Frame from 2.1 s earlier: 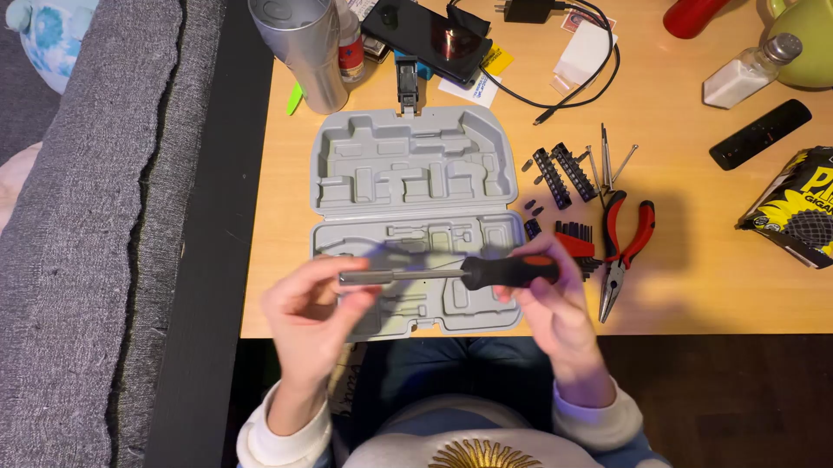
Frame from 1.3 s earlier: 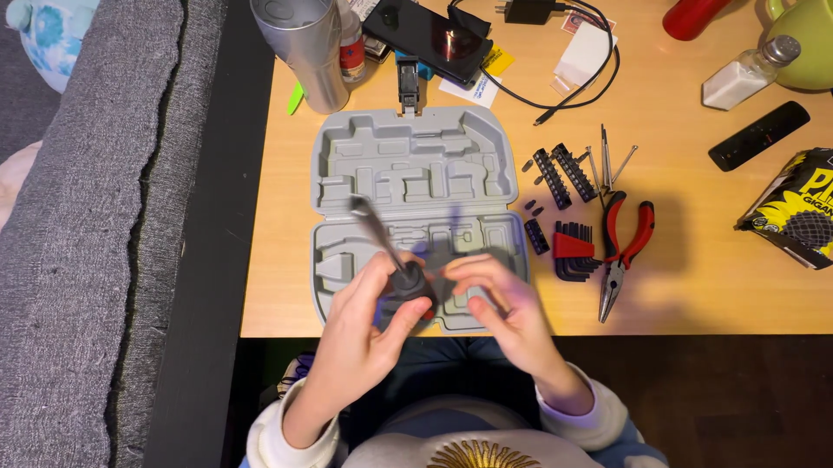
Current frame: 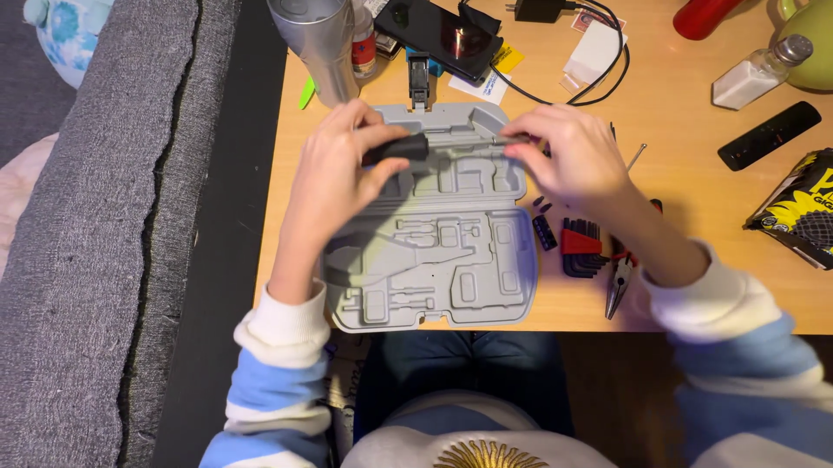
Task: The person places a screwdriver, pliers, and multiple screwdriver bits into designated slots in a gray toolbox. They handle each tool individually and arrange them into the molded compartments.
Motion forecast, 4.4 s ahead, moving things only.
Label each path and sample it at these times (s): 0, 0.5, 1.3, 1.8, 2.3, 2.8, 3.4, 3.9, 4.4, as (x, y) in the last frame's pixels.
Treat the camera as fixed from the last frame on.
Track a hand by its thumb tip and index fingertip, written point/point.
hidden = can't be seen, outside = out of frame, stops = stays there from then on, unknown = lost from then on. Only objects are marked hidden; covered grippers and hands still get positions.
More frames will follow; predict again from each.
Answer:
red and black screwdriver: (429, 146) (414, 123) (421, 128) stops
left hand: (404, 169)/(403, 139) (361, 149)/(367, 113) (357, 149)/(361, 123) (364, 149)/(359, 125) (354, 147)/(356, 129) (354, 141)/(355, 131) (359, 136)/(359, 124) (378, 143)/(392, 129) (381, 144)/(393, 132)
right hand: (511, 149)/(506, 141) (484, 126)/(484, 122) (487, 131)/(489, 124) (488, 130)/(492, 129) (493, 125)/(494, 126) (493, 120)/(495, 127) (499, 127)/(496, 130) (480, 130)/(493, 135) (481, 128)/(499, 138)

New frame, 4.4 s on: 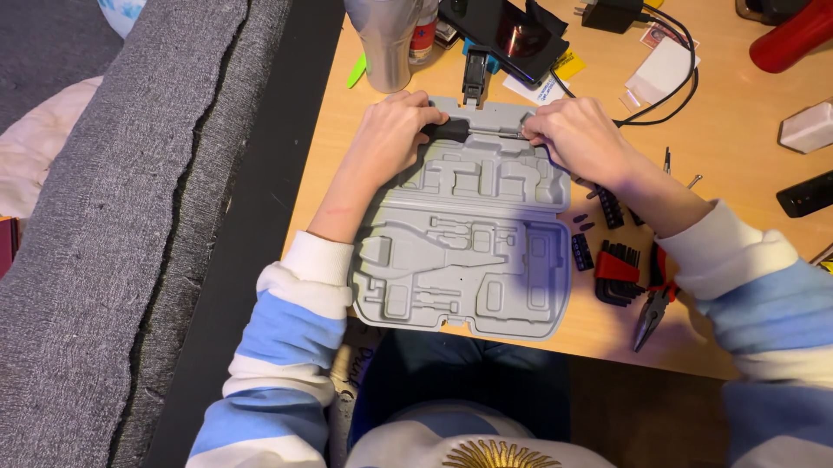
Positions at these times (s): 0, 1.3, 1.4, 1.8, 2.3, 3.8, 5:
left hand: (425, 135)/(439, 125) (384, 148)/(383, 106) (389, 144)/(396, 109) (396, 142)/(399, 120) (395, 146)/(396, 117) (377, 187)/(372, 170) (370, 240)/(371, 218)
right hand: (529, 132)/(547, 145) (546, 142)/(543, 133) (547, 140)/(544, 135) (533, 143)/(546, 140) (529, 143)/(539, 139) (666, 242)/(669, 222) (669, 259)/(671, 243)

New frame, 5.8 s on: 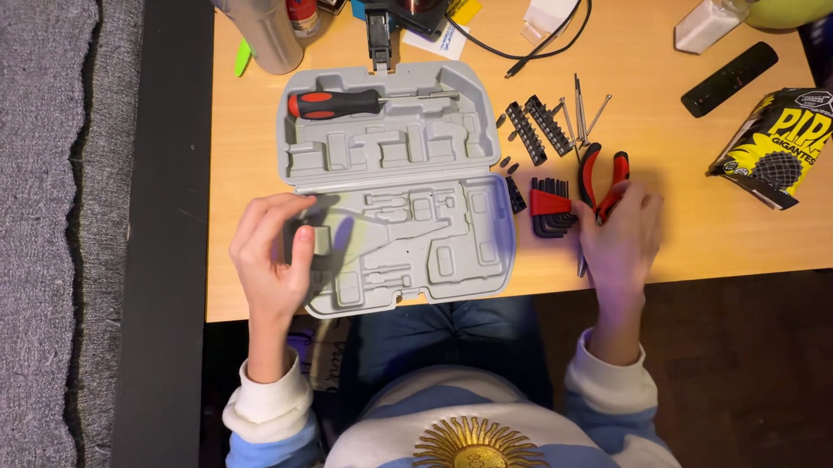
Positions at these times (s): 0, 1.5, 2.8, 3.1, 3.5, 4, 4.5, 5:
red-handled needle-nose pliers: (600, 205) (423, 219) (384, 216) (375, 221) (373, 227) (375, 227) (367, 235) (369, 236)
left hand: (312, 223)/(318, 203) (381, 289)/(339, 168) (348, 245)/(328, 192) (354, 252)/(338, 222) (363, 266)/(337, 218) (348, 272)/(332, 207) (354, 272)/(342, 213) (362, 269)/(346, 219)
right hand: (573, 205)/(616, 194) (425, 248)/(417, 199) (390, 233)/(372, 203) (401, 221)/(390, 218) (395, 215)/(379, 204) (392, 241)/(378, 211) (410, 243)/(404, 218) (433, 236)/(430, 238)

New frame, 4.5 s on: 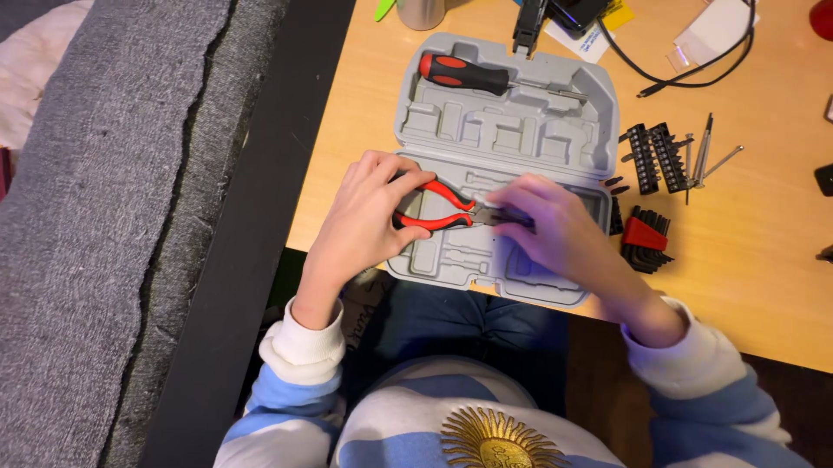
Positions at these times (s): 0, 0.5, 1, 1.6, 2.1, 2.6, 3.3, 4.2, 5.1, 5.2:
thin silver precision screwdriver: (718, 165) (718, 165) (718, 165) (718, 165) (718, 165) (718, 165) (703, 162) (783, 153) (542, 185) (534, 186)
left hand: (424, 243)/(431, 181) (433, 242)/(433, 189) (407, 239)/(413, 189) (413, 235)/(410, 197) (410, 234)/(413, 192) (458, 210)/(467, 169) (466, 208)/(476, 169) (473, 215)/(475, 176) (497, 199)/(504, 192) (488, 194)/(498, 189)
right hand: (488, 231)/(490, 204) (511, 230)/(507, 231) (539, 224)/(537, 216) (525, 220)/(528, 226) (523, 216)/(530, 224) (685, 202)/(688, 189) (726, 174)/(715, 148) (812, 152)/(813, 146) (545, 191)/(546, 187) (560, 180)/(558, 177)

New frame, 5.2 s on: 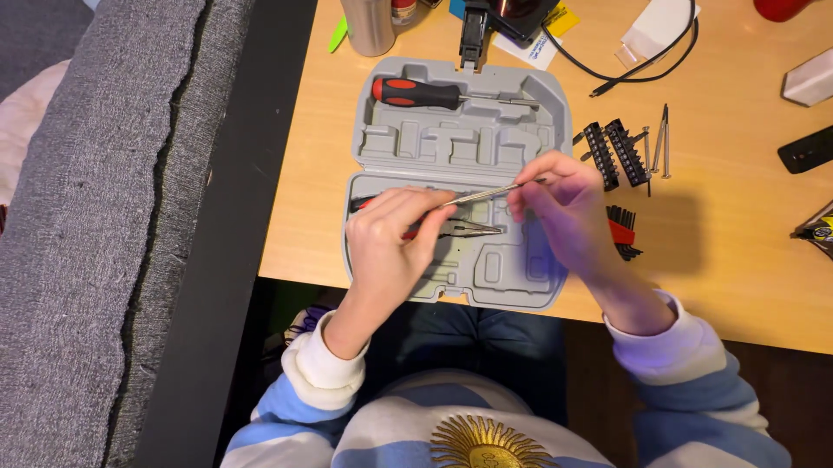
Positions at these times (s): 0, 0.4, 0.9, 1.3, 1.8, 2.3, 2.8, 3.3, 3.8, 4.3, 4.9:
thin silver precision screwdriver: (491, 194) (482, 194) (481, 190) (472, 188) (469, 189) (474, 189) (468, 188) (471, 192) (466, 188) (468, 191) (468, 196)
left hand: (447, 206)/(454, 200) (441, 207)/(443, 198) (440, 207)/(442, 197) (430, 202)/(432, 194) (433, 198)/(432, 188) (443, 197)/(445, 186) (401, 190)/(420, 179) (433, 214)/(445, 195) (454, 223)/(451, 189) (456, 226)/(453, 187) (456, 231)/(455, 195)
right hand: (519, 185)/(518, 182) (514, 193)/(516, 184) (522, 181)/(523, 174) (520, 180)/(520, 177) (502, 192)/(504, 181) (494, 187)/(495, 191) (490, 190)/(489, 191) (492, 194)/(491, 193) (484, 191)/(483, 193) (489, 198)/(483, 196) (496, 201)/(486, 201)

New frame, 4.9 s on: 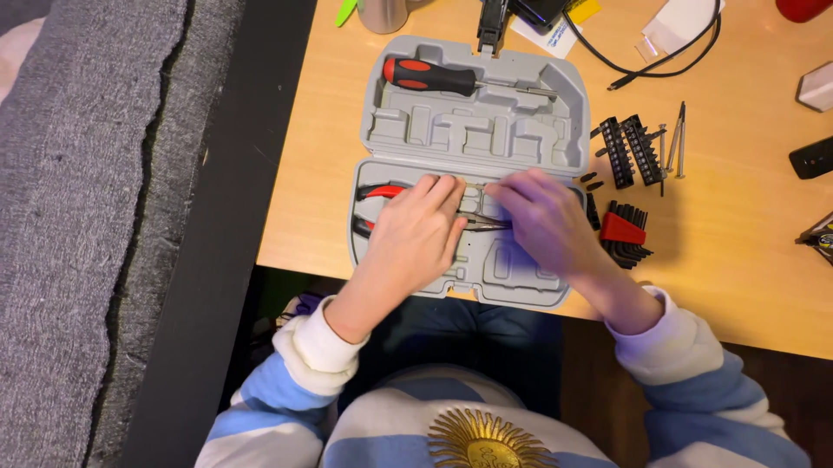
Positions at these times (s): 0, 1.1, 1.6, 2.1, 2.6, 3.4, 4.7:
thin silver precision screwdriver: (682, 147) (682, 147) (682, 147) (682, 147) (682, 147) (679, 130) (484, 208)
left hand: (461, 221)/(462, 183) (441, 213)/(438, 179) (443, 218)/(443, 179) (440, 214)/(439, 178) (453, 218)/(450, 169) (485, 229)/(475, 174) (483, 203)/(488, 199)
right hand: (503, 191)/(492, 191) (492, 180)/(500, 190) (500, 185)/(508, 188) (573, 167)/(573, 167) (712, 125)/(710, 118) (686, 153)/(687, 157) (487, 234)/(490, 232)

